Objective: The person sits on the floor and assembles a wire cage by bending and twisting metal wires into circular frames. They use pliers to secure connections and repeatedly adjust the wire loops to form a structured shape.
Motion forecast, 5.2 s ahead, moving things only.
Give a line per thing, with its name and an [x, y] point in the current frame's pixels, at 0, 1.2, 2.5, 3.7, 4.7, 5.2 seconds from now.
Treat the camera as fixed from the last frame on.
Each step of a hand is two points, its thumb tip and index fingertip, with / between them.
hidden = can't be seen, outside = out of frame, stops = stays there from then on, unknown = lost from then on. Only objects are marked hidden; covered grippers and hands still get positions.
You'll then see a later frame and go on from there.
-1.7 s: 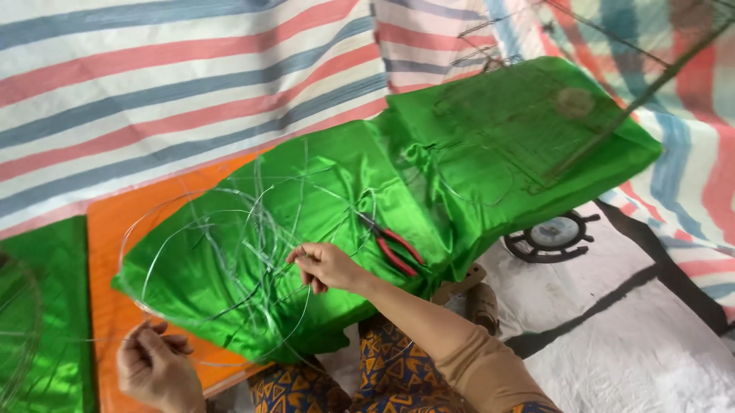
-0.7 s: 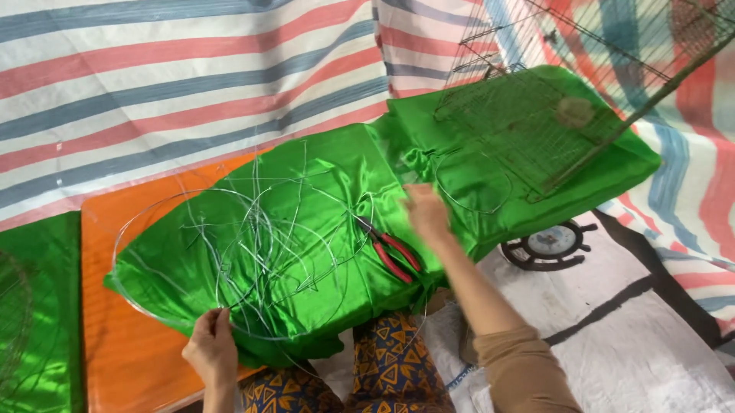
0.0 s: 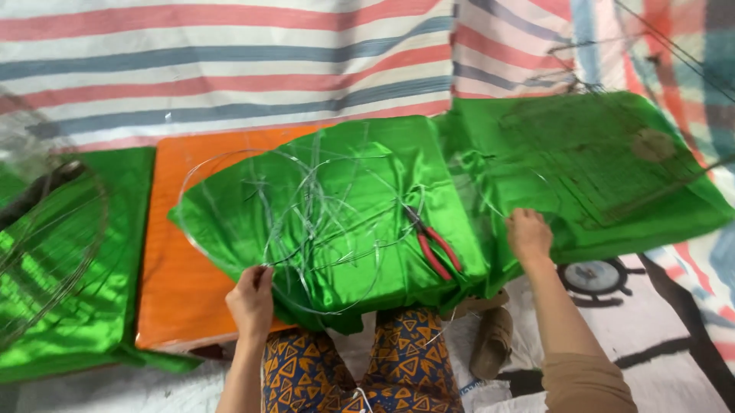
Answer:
single wire loop with a long tail: [324, 252] [237, 260] [275, 255] [312, 277] [304, 263] [297, 249]
left hand: [268, 270]/[265, 269] [178, 284]/[178, 282] [221, 275]/[222, 274] [253, 277]/[249, 277] [236, 277]/[231, 274] [251, 281]/[241, 272]
right hand: [509, 219]/[515, 222] [384, 189]/[385, 198] [465, 186]/[465, 182] [419, 256]/[410, 255] [421, 264]/[408, 257] [379, 268]/[366, 261]

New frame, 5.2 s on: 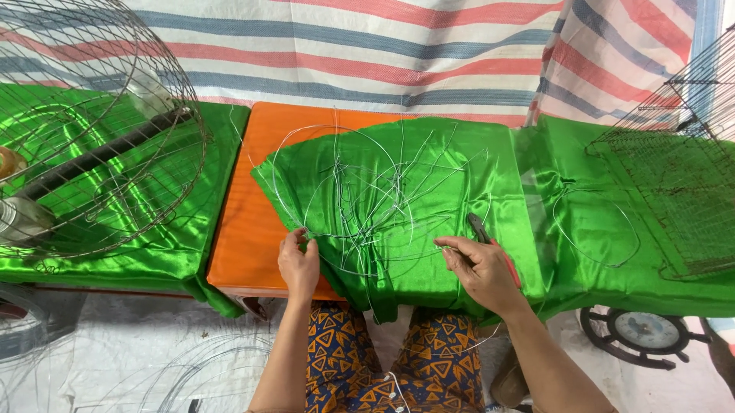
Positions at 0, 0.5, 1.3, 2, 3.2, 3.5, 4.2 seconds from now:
single wire loop with a long tail: [358, 224] [354, 229] [359, 254] [364, 252] [376, 274] [360, 266] [346, 247]
left hand: [312, 243]/[304, 233] [312, 245]/[309, 248] [307, 243]/[307, 240] [317, 249]/[315, 240] [321, 247]/[325, 241] [305, 244]/[309, 239] [281, 236]/[283, 231]
right hand: [447, 254]/[435, 245] [450, 243]/[437, 236] [485, 244]/[477, 239] [445, 288]/[430, 287] [476, 276]/[466, 275] [554, 247]/[546, 240] [474, 245]/[473, 241]

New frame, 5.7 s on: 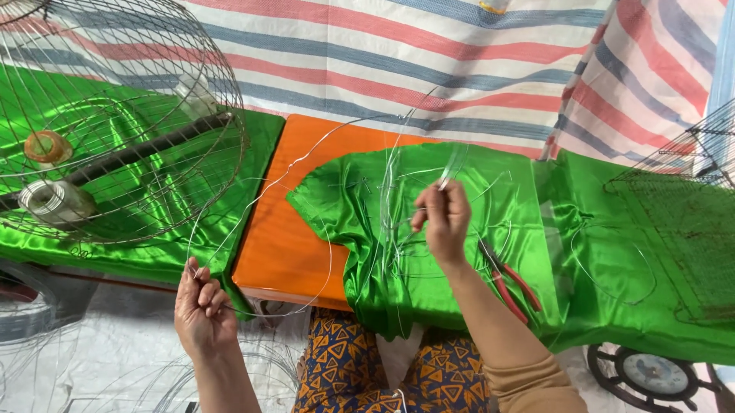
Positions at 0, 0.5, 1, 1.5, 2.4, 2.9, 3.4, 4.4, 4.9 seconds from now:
single wire loop with a long tail: [262, 247] [279, 236] [282, 236] [268, 220] [383, 218] [403, 232] stops
coiled silver wire hoop: [427, 166] [438, 196] [427, 173] [400, 186] [546, 262] [470, 300] [410, 340] [394, 329] [394, 299]
left hand: [189, 277]/[193, 261] [208, 264]/[212, 249] [213, 263]/[218, 246] [173, 266]/[179, 246] [333, 218]/[336, 211] [368, 224]/[348, 205] [386, 257]/[384, 257] [322, 288]/[334, 281] [309, 272]/[319, 264]
right hand: [432, 190]/[428, 195] [497, 235]/[492, 234] [485, 233]/[480, 234] [469, 238]/[463, 239] [618, 335]/[604, 328] [577, 339]/[563, 335] [501, 304]/[481, 295] [475, 281]/[465, 277] [481, 277]/[469, 265]

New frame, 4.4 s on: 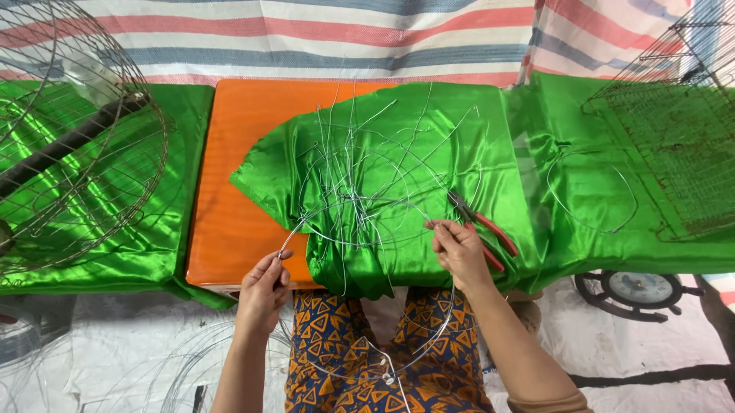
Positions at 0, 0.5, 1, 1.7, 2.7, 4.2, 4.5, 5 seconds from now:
coiled silver wire hoop: [362, 287] [357, 258] [327, 302] [318, 316] [320, 317] [312, 227] [380, 243] [429, 231]
left hand: [278, 261]/[291, 250] [260, 247]/[271, 236] [249, 277]/[251, 266] [246, 298]/[249, 287] [247, 286]/[250, 276] [225, 193]/[235, 188] [300, 187]/[311, 184] [348, 167]/[359, 164]
right hand: [438, 225]/[428, 222] [441, 222]/[429, 210] [403, 266]/[390, 262] [352, 176]/[335, 166] [360, 190]/[354, 191] [369, 194]/[366, 193] [378, 184]/[362, 177] [504, 192]/[500, 170]

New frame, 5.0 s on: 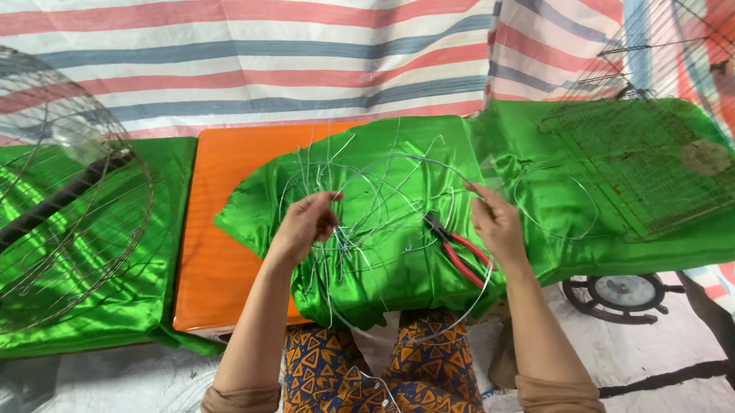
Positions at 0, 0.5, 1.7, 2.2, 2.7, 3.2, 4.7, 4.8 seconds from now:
coiled silver wire hoop: [408, 250] [449, 258] [377, 214] [355, 209] [364, 216] [343, 212] [295, 212] [299, 212]
left hand: [326, 196]/[337, 193] [350, 234]/[355, 233] [294, 207]/[299, 201] [277, 225]/[283, 216] [334, 272]/[333, 261] [342, 285]/[327, 283] [326, 257]/[312, 261] [322, 254]/[310, 257]
right hand: [472, 207]/[466, 187] [541, 220]/[532, 205] [452, 175]/[444, 166] [409, 167]/[400, 157] [392, 155]/[379, 149] [375, 159]/[369, 137] [422, 211]/[419, 208] [412, 214]/[413, 206]

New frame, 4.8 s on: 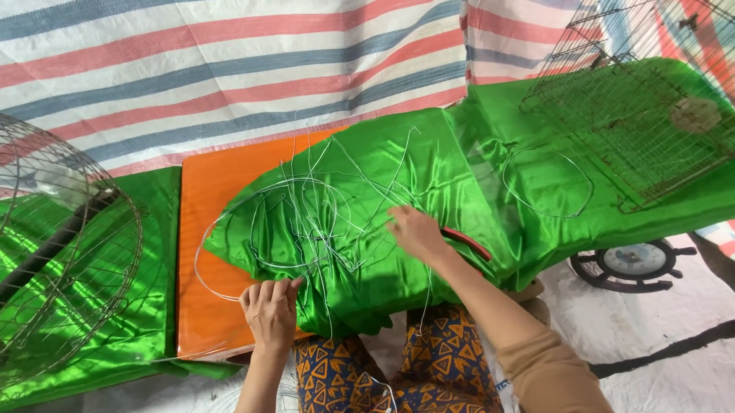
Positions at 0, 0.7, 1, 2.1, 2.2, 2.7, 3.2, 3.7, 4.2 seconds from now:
coiled silver wire hoop: [272, 241] [285, 233] [275, 239] [281, 208] [265, 193] [293, 165] [243, 392] [274, 406] [281, 401]
left hand: [301, 281]/[289, 285] [304, 272]/[290, 281] [307, 269]/[299, 275] [292, 287]/[295, 282] [270, 280]/[273, 272] [265, 262]/[242, 256] [159, 411]/[171, 373] [203, 377]/[201, 369] [197, 373]/[203, 361]
right hand: [391, 224]/[392, 216] [320, 253]/[314, 240] [322, 268]/[325, 265] [368, 194]/[363, 193] [383, 190]/[378, 185] [432, 203]/[420, 202] [344, 288]/[336, 296] [333, 334]/[332, 339] [300, 270]/[304, 272]

